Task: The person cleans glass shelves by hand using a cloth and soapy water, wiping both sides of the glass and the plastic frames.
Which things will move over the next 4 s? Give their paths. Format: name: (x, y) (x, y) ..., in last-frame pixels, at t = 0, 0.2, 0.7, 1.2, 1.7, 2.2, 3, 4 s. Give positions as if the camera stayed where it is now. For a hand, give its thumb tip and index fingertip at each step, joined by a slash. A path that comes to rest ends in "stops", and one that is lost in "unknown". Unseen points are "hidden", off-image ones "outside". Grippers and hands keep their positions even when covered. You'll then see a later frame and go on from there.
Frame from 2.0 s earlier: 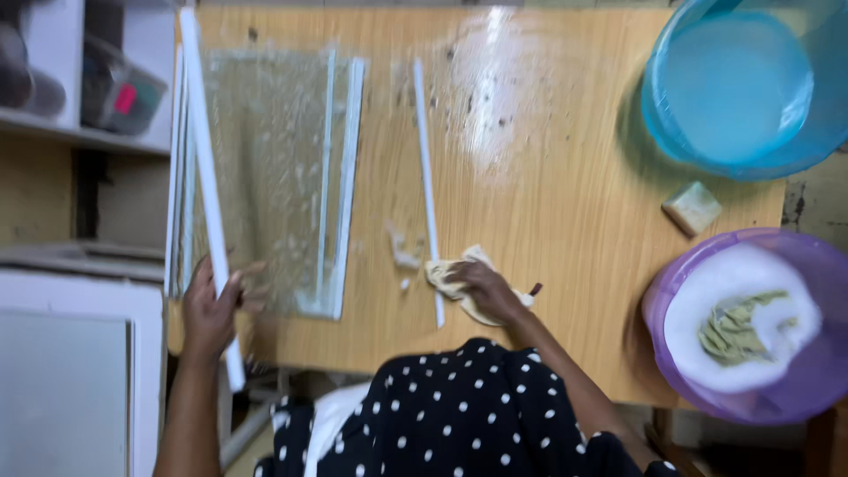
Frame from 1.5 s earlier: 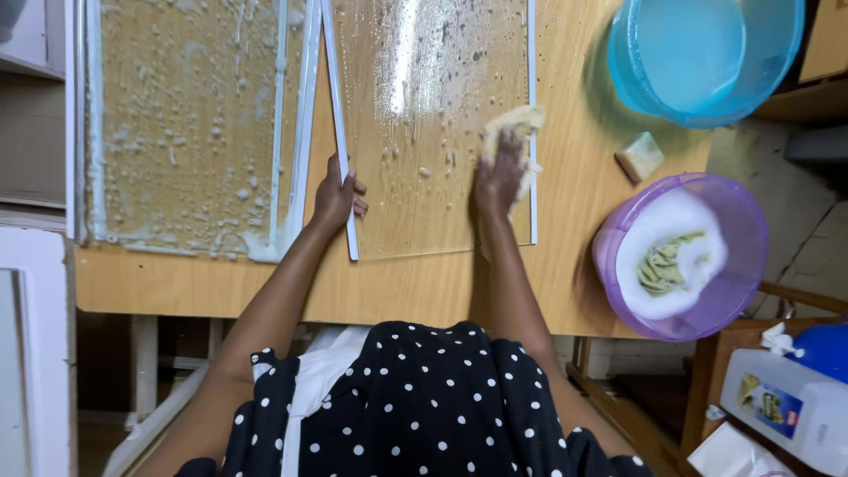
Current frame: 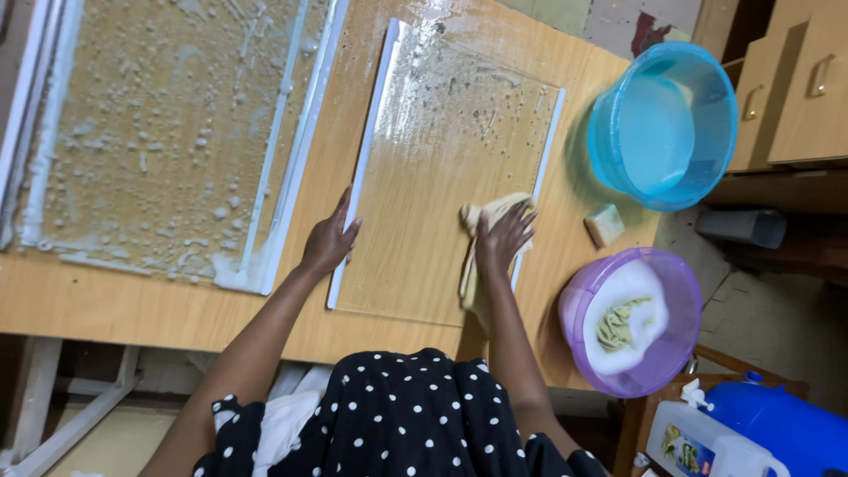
clear glass shelf with white edge trims: (444, 179) (447, 176) (451, 182) (453, 194) (459, 191) (457, 191) (448, 205) (470, 197)
pale yellow cloth: (490, 238) (526, 166) (443, 84) (412, 234) (503, 196) (393, 287) (407, 115) (494, 191)
left hand: (358, 220)/(351, 187) (358, 223)/(351, 188) (360, 223)/(347, 186) (347, 212)/(351, 197) (368, 220)/(354, 184) (339, 202)/(358, 187) (366, 232)/(348, 200) (366, 223)/(361, 199)
right hand: (482, 211)/(517, 199) (522, 126)/(556, 120) (403, 58)/(416, 30) (367, 251)/(362, 220) (481, 173)/(505, 160) (349, 325)/(337, 306) (392, 97)/(386, 85) (512, 185)/(540, 190)

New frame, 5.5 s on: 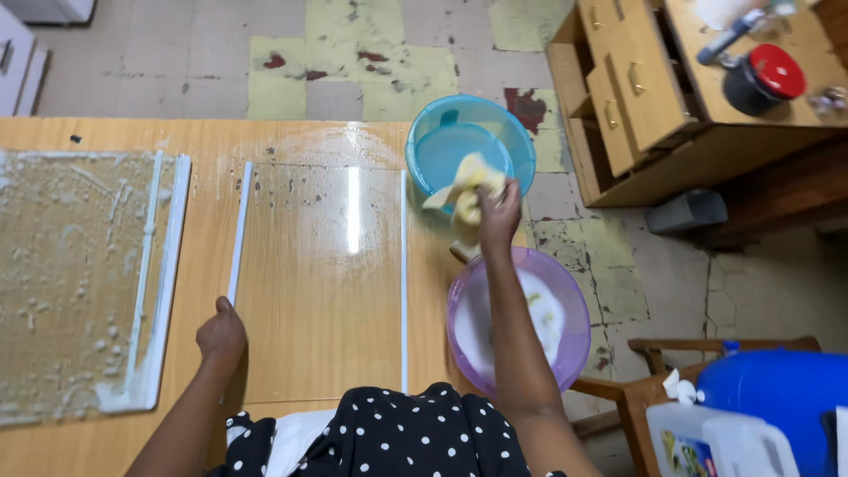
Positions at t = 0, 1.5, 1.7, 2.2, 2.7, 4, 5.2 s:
pale yellow cloth: (469, 193) (480, 162) (487, 152) (470, 152) (486, 158) (474, 163) (211, 354)
left hand: (224, 320)/(223, 315) (490, 146)/(492, 155) (492, 142)/(498, 144) (483, 161)/(483, 161) (501, 163)/(496, 177) (481, 182)/(470, 172) (164, 342)/(152, 327)
right hand: (476, 188)/(491, 181) (501, 147)/(493, 140) (504, 133)/(495, 132) (461, 124)/(452, 116) (489, 124)/(471, 113) (484, 149)/(471, 156) (266, 351)/(277, 355)

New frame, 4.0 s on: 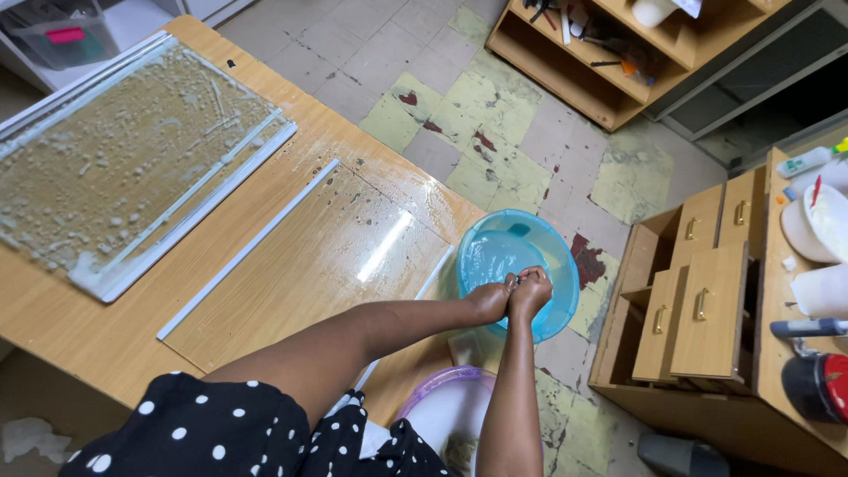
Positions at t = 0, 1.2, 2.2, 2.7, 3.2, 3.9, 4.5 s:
pale yellow cloth: (517, 282) (189, 292) (241, 348) (283, 357) (229, 307) (299, 396) (417, 255)
left hand: (514, 302)/(509, 287) (163, 254)/(164, 236) (157, 322)/(163, 320) (180, 303)/(203, 280) (103, 299)/(124, 284) (261, 310)/(273, 278) (259, 313)/(272, 277)
right hand: (533, 277)/(519, 274) (232, 321)/(238, 331) (290, 451)/(290, 440) (310, 361)/(343, 386) (200, 281)/(240, 261) (322, 374)/(360, 377) (431, 230)/(453, 230)

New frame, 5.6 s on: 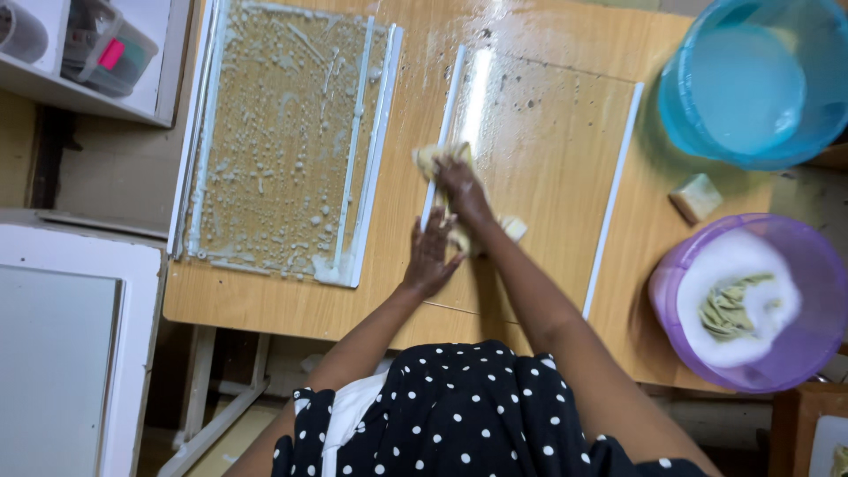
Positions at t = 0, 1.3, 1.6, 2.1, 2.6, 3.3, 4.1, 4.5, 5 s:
pale yellow cloth: (460, 192) (516, 285) (581, 263) (604, 84) (493, 92) (485, 321) (625, 315) stops
left hand: (465, 251)/(455, 213) (456, 240)/(432, 206) (449, 235)/(435, 207) (449, 238)/(438, 211) (450, 242)/(437, 214) (457, 289)/(462, 262) (422, 270)/(407, 253) (434, 277)/(416, 269) (434, 279)/(418, 274)
right hand: (445, 175)/(437, 160) (497, 301)/(493, 271) (574, 246)/(602, 224) (596, 73)/(617, 46) (460, 83)/(451, 67) (466, 321)/(451, 325) (578, 296)/(594, 294) (588, 297)/(600, 306) (593, 293)/(604, 298)

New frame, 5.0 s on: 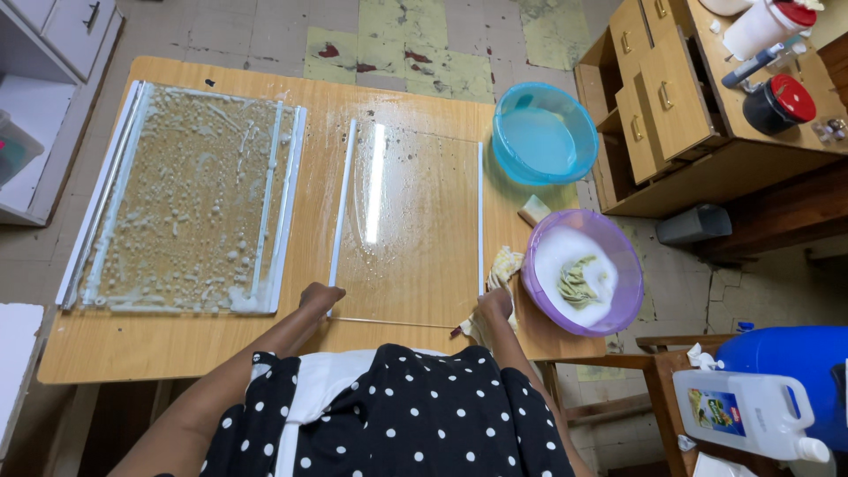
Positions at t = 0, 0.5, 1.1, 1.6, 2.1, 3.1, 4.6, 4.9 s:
clear glass shelf with white edge trims: (411, 221) (402, 215) (398, 207) (405, 221) (411, 201) (310, 195) (325, 179) (331, 171)
pale yellow cloth: (497, 285) (497, 285) (497, 285) (497, 285) (497, 285) (484, 287) (428, 245) (401, 300)
left hand: (345, 291)/(330, 295) (360, 271)/(348, 260) (329, 286)/(302, 276) (334, 284)/(306, 278) (374, 261)/(360, 263) (275, 186)/(273, 182) (303, 194)/(299, 184) (305, 182)/(301, 182)
right hand: (480, 298)/(490, 303) (468, 298)/(468, 299) (462, 310)/(462, 306) (471, 292)/(468, 305) (462, 262)/(471, 284) (466, 288)/(488, 262) (398, 235)/(408, 208) (380, 320)/(364, 297)

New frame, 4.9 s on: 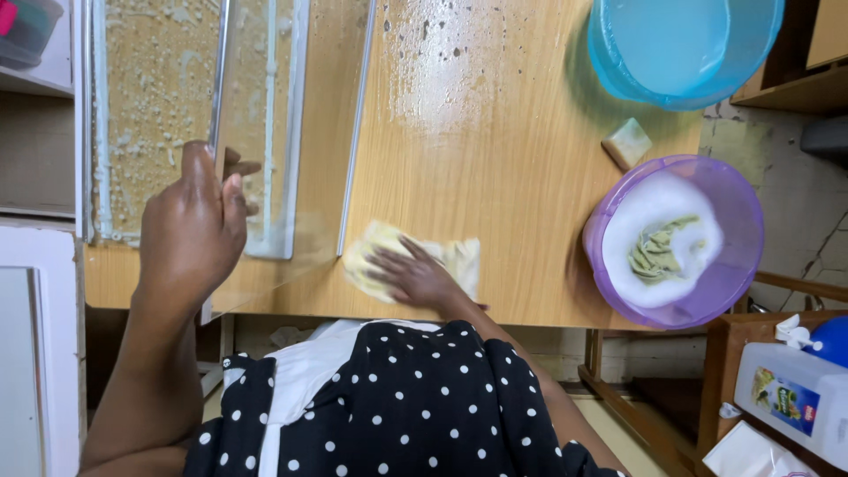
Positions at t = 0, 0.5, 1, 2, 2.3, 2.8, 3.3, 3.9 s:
clear glass shelf with white edge trims: (289, 133) (299, 105) (296, 94) (263, 89) (247, 127) (360, 127) (360, 144) (379, 136)
pale yellow cloth: (411, 268) (481, 82) (439, 237) (404, 183) (453, 260) (414, 233) (481, 212) (322, 230)
left hand: (232, 175)/(228, 172) (241, 202)/(236, 186) (235, 209)/(215, 206) (199, 166)/(188, 153) (183, 165)/(176, 152) (303, 212)/(298, 200) (305, 232)/(299, 214) (323, 241)/(313, 218)
right hand: (385, 289)/(369, 259) (446, 45)/(489, 15) (469, 217)/(473, 238) (365, 192)/(356, 163) (428, 268)/(413, 255) (408, 237)/(393, 221) (464, 200)/(475, 181) (292, 239)/(264, 227)

